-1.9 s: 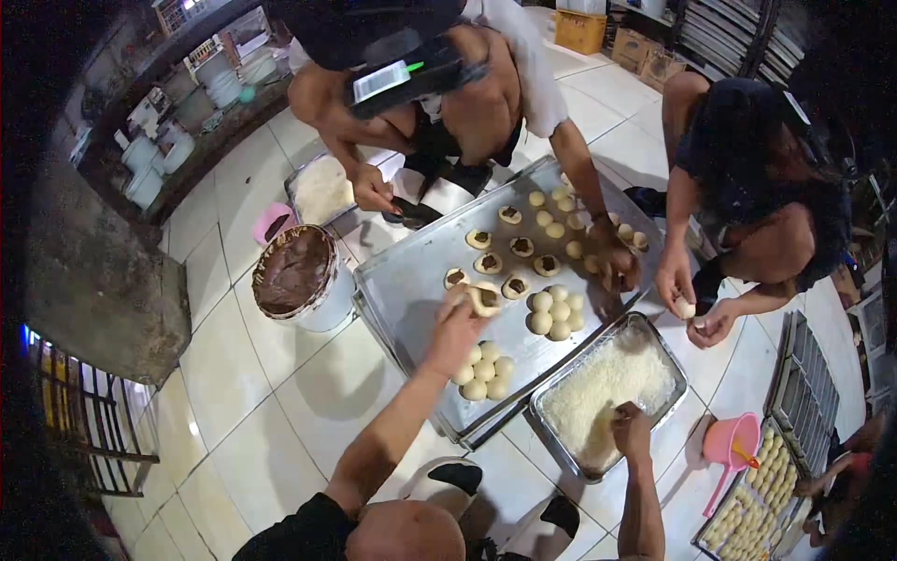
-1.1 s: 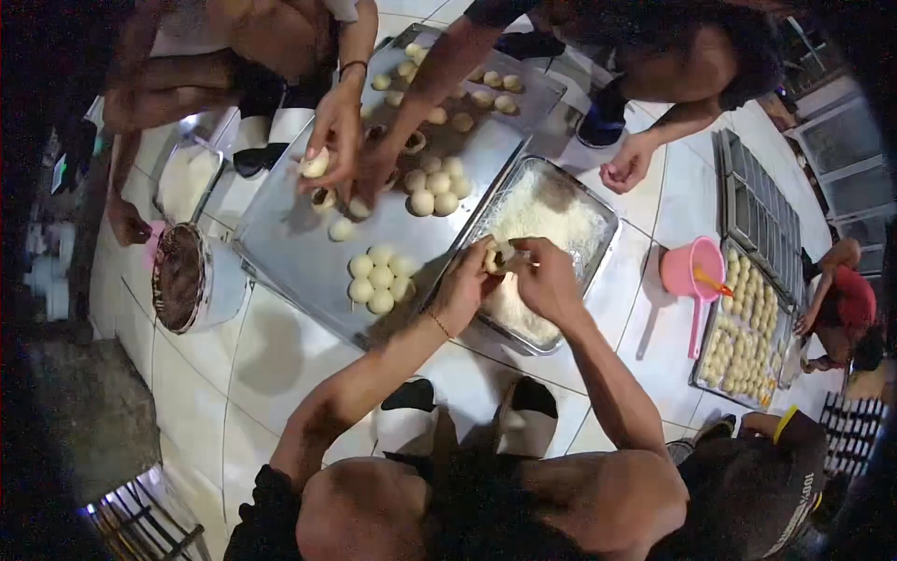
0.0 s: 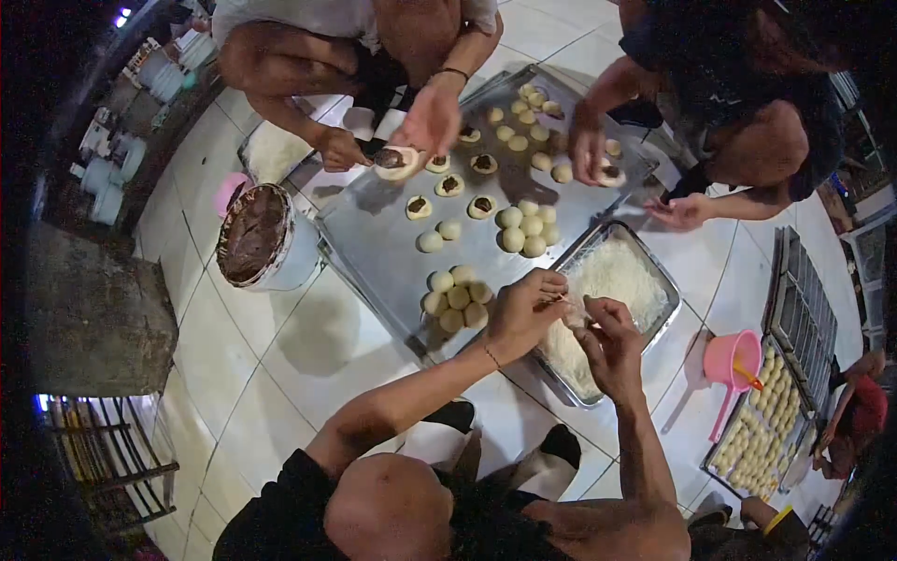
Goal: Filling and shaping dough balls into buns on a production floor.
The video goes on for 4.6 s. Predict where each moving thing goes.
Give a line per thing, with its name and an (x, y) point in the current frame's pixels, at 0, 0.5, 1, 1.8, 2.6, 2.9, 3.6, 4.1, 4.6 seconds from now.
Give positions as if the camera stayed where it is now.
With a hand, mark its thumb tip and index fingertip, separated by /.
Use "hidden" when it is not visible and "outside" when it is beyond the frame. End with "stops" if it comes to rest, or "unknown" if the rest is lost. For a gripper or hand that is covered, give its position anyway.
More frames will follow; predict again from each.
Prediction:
chocolate-filled dough bun: (573, 314) (571, 319) (572, 322) (427, 223) (437, 221) stops
chocolate-filled dough bun: (418, 206) (418, 206) (418, 206) hidden (401, 186) (497, 256) (568, 301) (571, 314) (574, 319)
left hand: (554, 310)/(561, 263) (564, 312)/(564, 277) (567, 317)/(574, 299) (438, 231)/(429, 206) (395, 198)/(391, 183) (470, 253)/(477, 237) (566, 307)/(570, 298) (560, 319)/(570, 287) (562, 318)/(570, 283)
right hand: (579, 333)/(581, 322) (587, 324)/(586, 313) (589, 326)/(590, 318) (534, 342)/(530, 320) (596, 341)/(598, 338) (598, 344)/(600, 341) (584, 321)/(592, 301) (584, 327)/(588, 311) (577, 325)/(577, 309)

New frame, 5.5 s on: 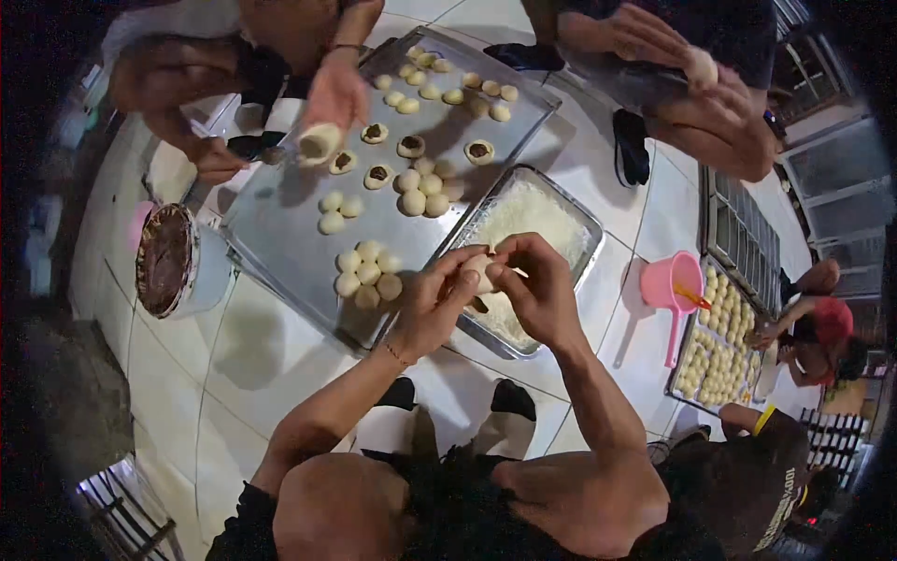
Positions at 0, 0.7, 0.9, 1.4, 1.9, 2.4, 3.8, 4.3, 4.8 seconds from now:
chocolate-filled dough bun: (332, 202) (332, 202) (333, 203) (333, 205) (314, 198) (295, 192) stops
chocolate-filled dough bun: (479, 272) (276, 266) (261, 269) (286, 229) (310, 211) (281, 208) stops
chocolate-filled dough bun: (378, 177) (378, 177) (378, 177) (378, 177) (378, 177) (378, 177) (501, 260) (493, 260) (488, 253)
round pale dough ball: (331, 223) (331, 223) (331, 223) (328, 225) (313, 219) (297, 213) stops
left hand: (479, 272)/(484, 262) (292, 263)/(288, 249) (277, 266)/(272, 255) (302, 240)/(295, 216) (315, 226)/(316, 197) (293, 236)/(295, 220) (484, 255)/(494, 248) (487, 267)/(490, 236) (476, 262)/(478, 220)
right hand: (497, 268)/(494, 265) (355, 188)/(341, 176) (349, 205)/(337, 199) (347, 225)/(329, 199) (320, 238)/(314, 187) (441, 259)/(413, 229) (511, 267)/(510, 252) (502, 283)/(500, 261) (506, 268)/(505, 259)

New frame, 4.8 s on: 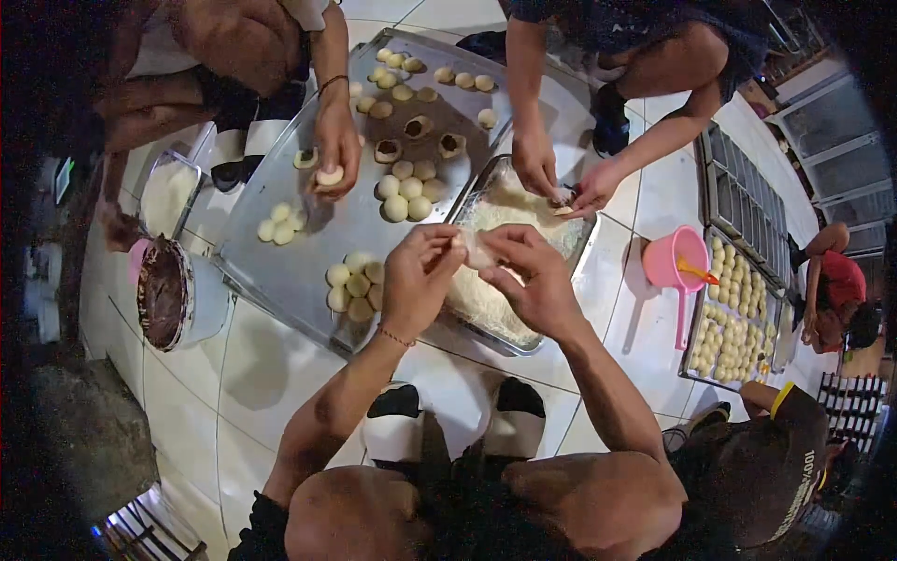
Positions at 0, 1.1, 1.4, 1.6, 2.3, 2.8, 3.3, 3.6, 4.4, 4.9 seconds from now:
chocolate-filled dough bun: (474, 250) (332, 246) (314, 288) (331, 275) (275, 228) (329, 272) (325, 223) (311, 214) (310, 219) (309, 221)
chocolate-filled dough bun: (322, 176) (322, 176) (322, 176) (322, 176) (322, 176) (322, 176) (322, 176) (322, 176) (338, 176) (471, 240)
left hand: (459, 262)/(456, 218) (321, 245)/(338, 229) (309, 279)/(333, 274) (331, 267)/(347, 267) (279, 241)/(265, 221) (346, 290)/(335, 262) (280, 277)/(260, 257) (274, 261)/(264, 240) (333, 189)/(329, 171) (445, 226)/(465, 226)
right hand: (490, 265)/(488, 256) (347, 229)/(346, 227) (340, 283)/(336, 279) (350, 284)/(342, 262) (470, 270)/(473, 252) (371, 288)/(373, 265) (334, 230)/(341, 215) (316, 227)/(329, 206) (513, 262)/(512, 247) (533, 285)/(531, 271)

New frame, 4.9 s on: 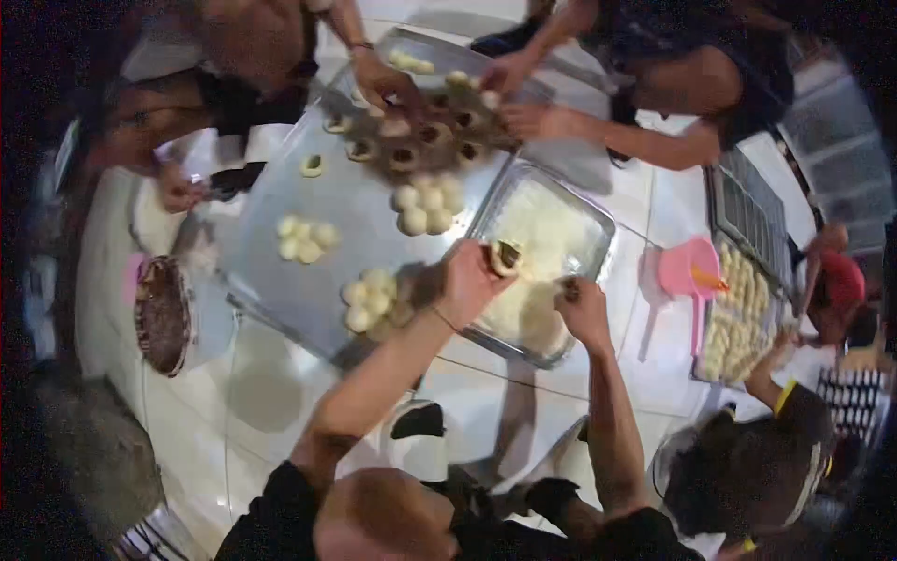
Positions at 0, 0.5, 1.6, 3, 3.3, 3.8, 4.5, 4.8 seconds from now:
chocolate-filled dough bun: (289, 248) (289, 248) (289, 248) (289, 248) (289, 248) (303, 247) (360, 286) (421, 307)
chocolate-filled dough bun: (505, 257) (532, 269) (495, 279) (365, 304) (360, 245) (325, 215) stops
left hand: (478, 242)/(498, 242) (523, 276)/(530, 265) (488, 284)/(469, 227) (343, 287)/(377, 281) (303, 271)/(309, 260) (309, 244)/(291, 232) (335, 291)/(360, 271) (389, 301)/(421, 294)
right hand: (562, 301)/(559, 286) (545, 282)/(542, 261) (501, 277)/(498, 267) (396, 302)/(393, 285) (371, 253)/(370, 227) (339, 220)/(340, 191) (409, 294)/(400, 276) (448, 311)/(441, 292)

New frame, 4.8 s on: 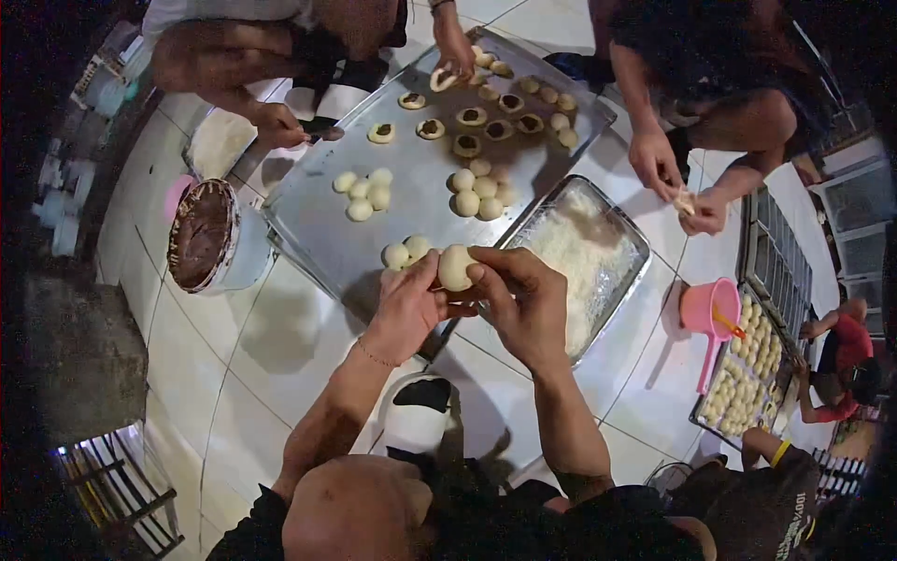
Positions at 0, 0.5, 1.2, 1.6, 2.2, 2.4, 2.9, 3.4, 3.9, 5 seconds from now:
chocolate-filled dough bun: (455, 268) (466, 271) (485, 250) (467, 107) (424, 158) stops
chocolate-filled dough bun: (381, 132) (381, 132) (381, 132) (381, 132) (381, 132) (396, 127) (521, 232) (571, 257) (567, 275) (441, 249)
left hand: (427, 257)/(456, 259) (460, 282)/(457, 251) (434, 281)/(425, 237) (390, 274)/(386, 239) (338, 156)/(335, 149) (379, 140)/(382, 134) (490, 222)/(513, 229) (557, 270)/(556, 257) (545, 290)/(567, 254) (447, 265)/(450, 232)
right hand: (479, 276)/(476, 259) (488, 277)/(483, 263) (502, 258)/(487, 235) (459, 114)/(466, 106) (566, 284)/(574, 277) (590, 295)/(593, 283) (590, 303)/(590, 293) (558, 270)/(569, 254) (569, 292)/(572, 281) (484, 269)/(483, 262)

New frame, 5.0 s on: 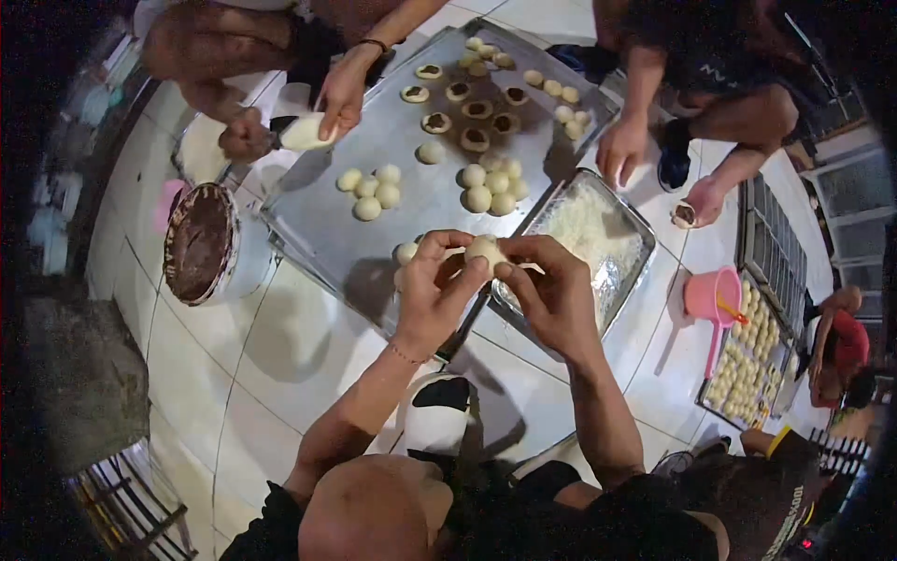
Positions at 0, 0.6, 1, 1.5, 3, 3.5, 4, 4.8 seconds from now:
chocolate-filled dough bun: (484, 254) (448, 288) (348, 197) stops
chocolate-filled dough bun: (436, 122) (436, 122) (436, 122) (436, 122) (572, 259) (573, 255) (507, 269) (485, 280)
left hand: (473, 266)/(473, 231) (451, 285)/(462, 275) (342, 207)/(326, 182) (364, 155)/(365, 138) (557, 262)/(562, 237) (551, 270)/(559, 235) (492, 279)/(486, 230) (469, 280)/(483, 271)
right hand: (510, 268)/(510, 260) (478, 300)/(475, 286) (509, 301)/(504, 283) (585, 294)/(586, 281) (577, 282)/(581, 264) (569, 277)/(572, 259) (517, 283)/(518, 273) (496, 281)/(491, 269)

